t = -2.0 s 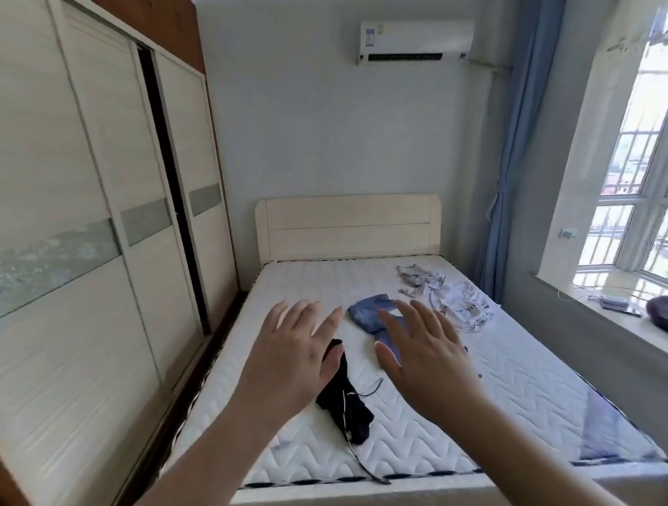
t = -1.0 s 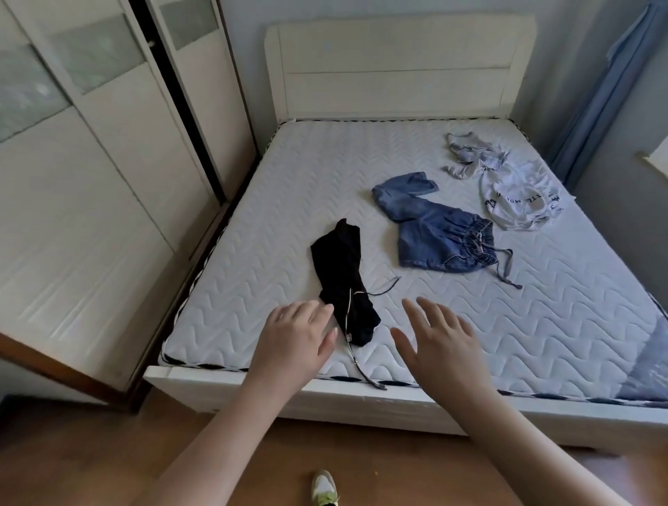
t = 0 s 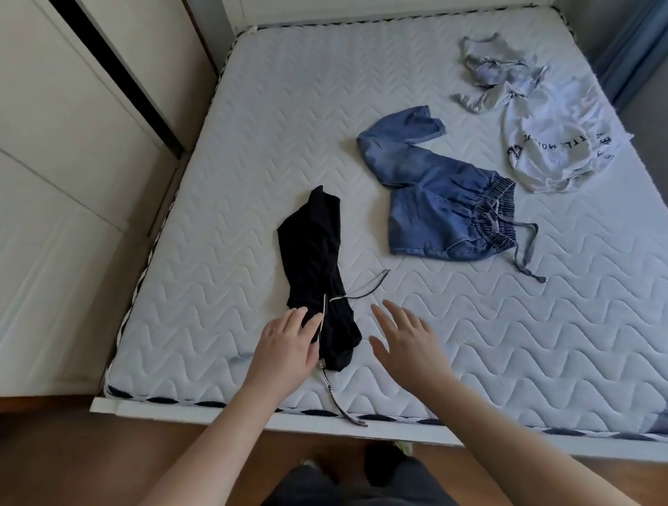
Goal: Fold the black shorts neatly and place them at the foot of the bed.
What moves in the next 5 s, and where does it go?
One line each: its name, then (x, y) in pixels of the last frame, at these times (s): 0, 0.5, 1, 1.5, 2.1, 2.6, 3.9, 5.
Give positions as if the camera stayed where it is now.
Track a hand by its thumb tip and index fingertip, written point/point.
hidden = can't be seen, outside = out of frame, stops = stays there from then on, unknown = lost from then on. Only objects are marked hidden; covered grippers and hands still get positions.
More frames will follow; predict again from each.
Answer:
black drawstring shorts: (317, 273) (317, 273) (317, 273) (324, 286) (343, 282) (376, 253) (329, 255) (331, 257)
left hand: (312, 348)/(314, 322) (318, 294)/(325, 276) (323, 276)/(341, 264) (310, 282)/(315, 278) (308, 255)/(308, 257) (327, 212)/(307, 209) (322, 168)/(303, 175) (336, 181)/(321, 181)
right hand: (371, 334)/(376, 302) (348, 305)/(354, 285) (344, 334)/(357, 318) (358, 328)/(357, 324) (415, 303)/(399, 282) (473, 232)/(455, 219) (383, 246)/(376, 249) (363, 265)/(356, 267)

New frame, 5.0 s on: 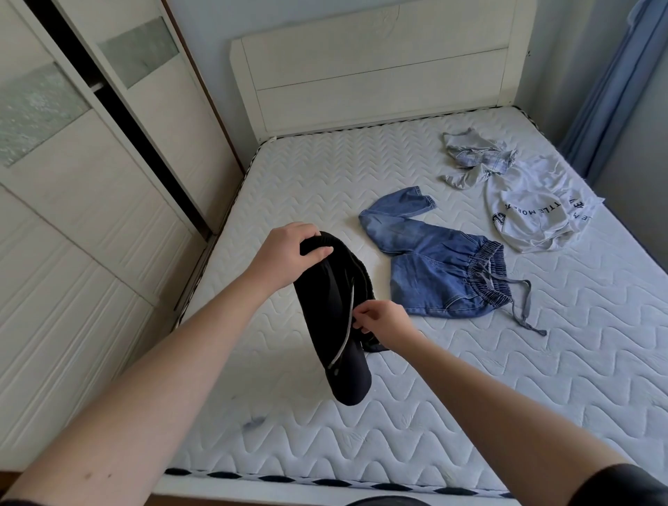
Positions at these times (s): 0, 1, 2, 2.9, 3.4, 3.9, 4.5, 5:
black drawstring shorts: (334, 313) (338, 312) (329, 242) (321, 269) (330, 290) (338, 288) (355, 283) (354, 297)
left hand: (328, 248)/(318, 249) (276, 253)/(264, 251) (230, 148)/(219, 156) (299, 167)/(281, 170) (306, 172)/(291, 172) (299, 178)/(303, 176) (295, 211)/(291, 201) (346, 246)/(348, 209)
right hand: (358, 315)/(353, 318) (415, 268)/(411, 253) (430, 155)/(426, 153) (323, 171)/(318, 157) (354, 194)/(334, 171) (365, 216)/(367, 201) (351, 229)/(361, 205) (352, 227)/(362, 204)

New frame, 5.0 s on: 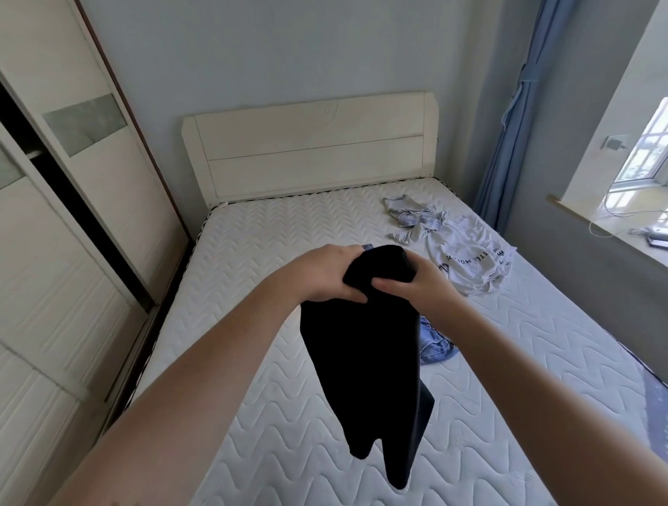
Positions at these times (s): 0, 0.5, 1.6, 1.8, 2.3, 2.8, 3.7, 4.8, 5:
black drawstring shorts: (367, 349) (432, 330) (451, 323) (458, 339) (467, 431) outside (348, 456) (335, 449) (343, 448)
left hand: (367, 300)/(364, 268) (409, 282)/(407, 264) (355, 303)/(352, 285) (357, 317)/(354, 296) (355, 408)/(342, 385) outside/(326, 491) (269, 496)/(260, 497) (285, 447)/(276, 430) (332, 413)/(332, 399)
right hand: (371, 283)/(375, 262) (460, 352)/(438, 370) (519, 323)/(516, 306) (529, 338)/(532, 329) (551, 374)/(560, 374) (511, 444)/(511, 439) (384, 381)/(383, 383) (384, 404)/(383, 390) (399, 406)/(404, 392)

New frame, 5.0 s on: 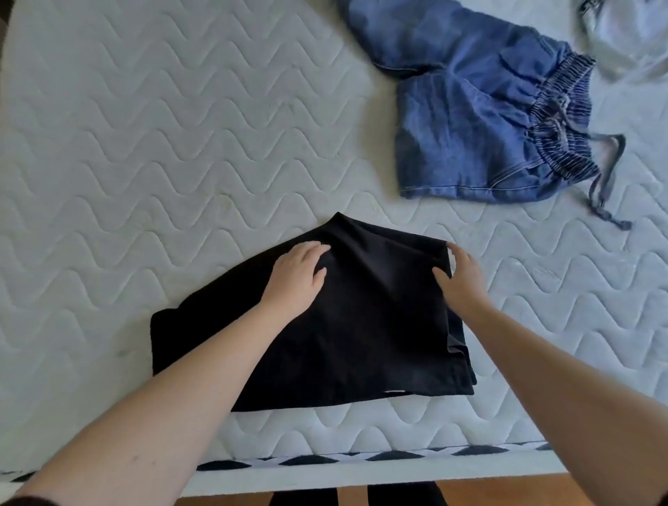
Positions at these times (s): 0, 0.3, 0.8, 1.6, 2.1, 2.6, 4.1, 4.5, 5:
black drawstring shorts: (334, 323) (351, 322) (365, 315) (360, 313) (353, 314) (341, 318) stops
left hand: (323, 267)/(324, 244) (378, 243)/(385, 226) (407, 246)/(403, 238) (386, 237)/(396, 230) (390, 240)/(376, 219) (399, 239)/(404, 214) (396, 373)/(398, 340) (380, 374)/(361, 336) (343, 250)/(331, 211)
right hand: (436, 268)/(448, 244) (423, 270)/(439, 255) (435, 239)/(435, 236) (421, 245)/(424, 238) (427, 238)/(445, 232) (469, 264)/(474, 259) (444, 366)/(441, 344) (431, 370)/(437, 336) (416, 249)/(414, 218)

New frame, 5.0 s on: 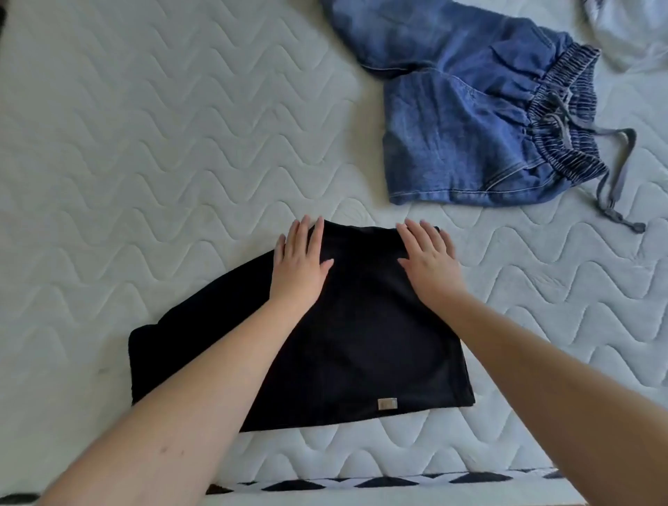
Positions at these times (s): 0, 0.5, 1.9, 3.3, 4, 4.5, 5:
black drawstring shorts: (318, 334) (313, 334) (311, 353) (203, 385) (220, 370) (216, 369) (214, 367)
left hand: (327, 260)/(313, 220) (325, 251)/(324, 244) (328, 341)/(318, 304) (154, 329)/(192, 324) (185, 356)/(171, 345) (144, 329)/(145, 335) (155, 331)/(131, 330)
right hand: (406, 258)/(403, 224) (430, 247)/(419, 242) (429, 310)/(438, 320) (202, 339)/(183, 312) (263, 314)/(271, 286) (264, 330)/(291, 311) (267, 326)/(289, 311)

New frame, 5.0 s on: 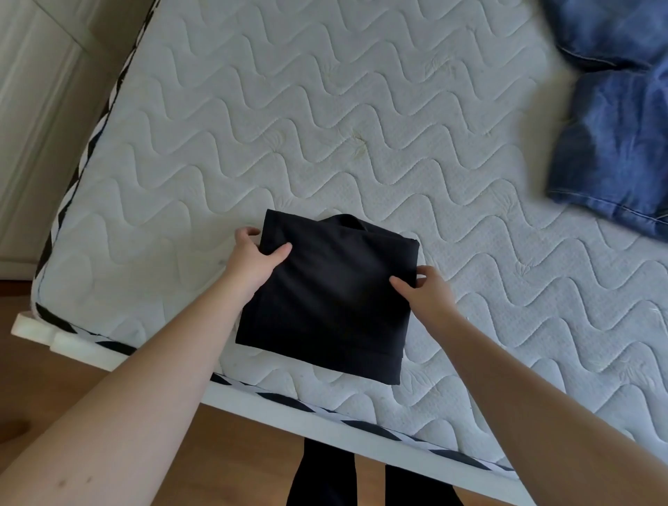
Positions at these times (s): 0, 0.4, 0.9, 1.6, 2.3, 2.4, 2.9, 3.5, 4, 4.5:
black drawstring shorts: (329, 295) (347, 289) (518, 187) (458, 287) (456, 288) (456, 288) (467, 291) outside hidden hidden
left hand: (291, 242)/(262, 234) (307, 254)/(304, 237) (433, 191)/(443, 146) (363, 298)/(394, 284) (416, 262)/(390, 228) (417, 259)/(376, 227) (426, 261)/(418, 240) outside unknown
right hand: (393, 275)/(409, 269) (413, 280)/(418, 270) (592, 234)/(609, 211) (538, 335)/(533, 328) (517, 315)/(524, 307) (527, 296)/(529, 296) (532, 287)/(533, 279) outside unknown

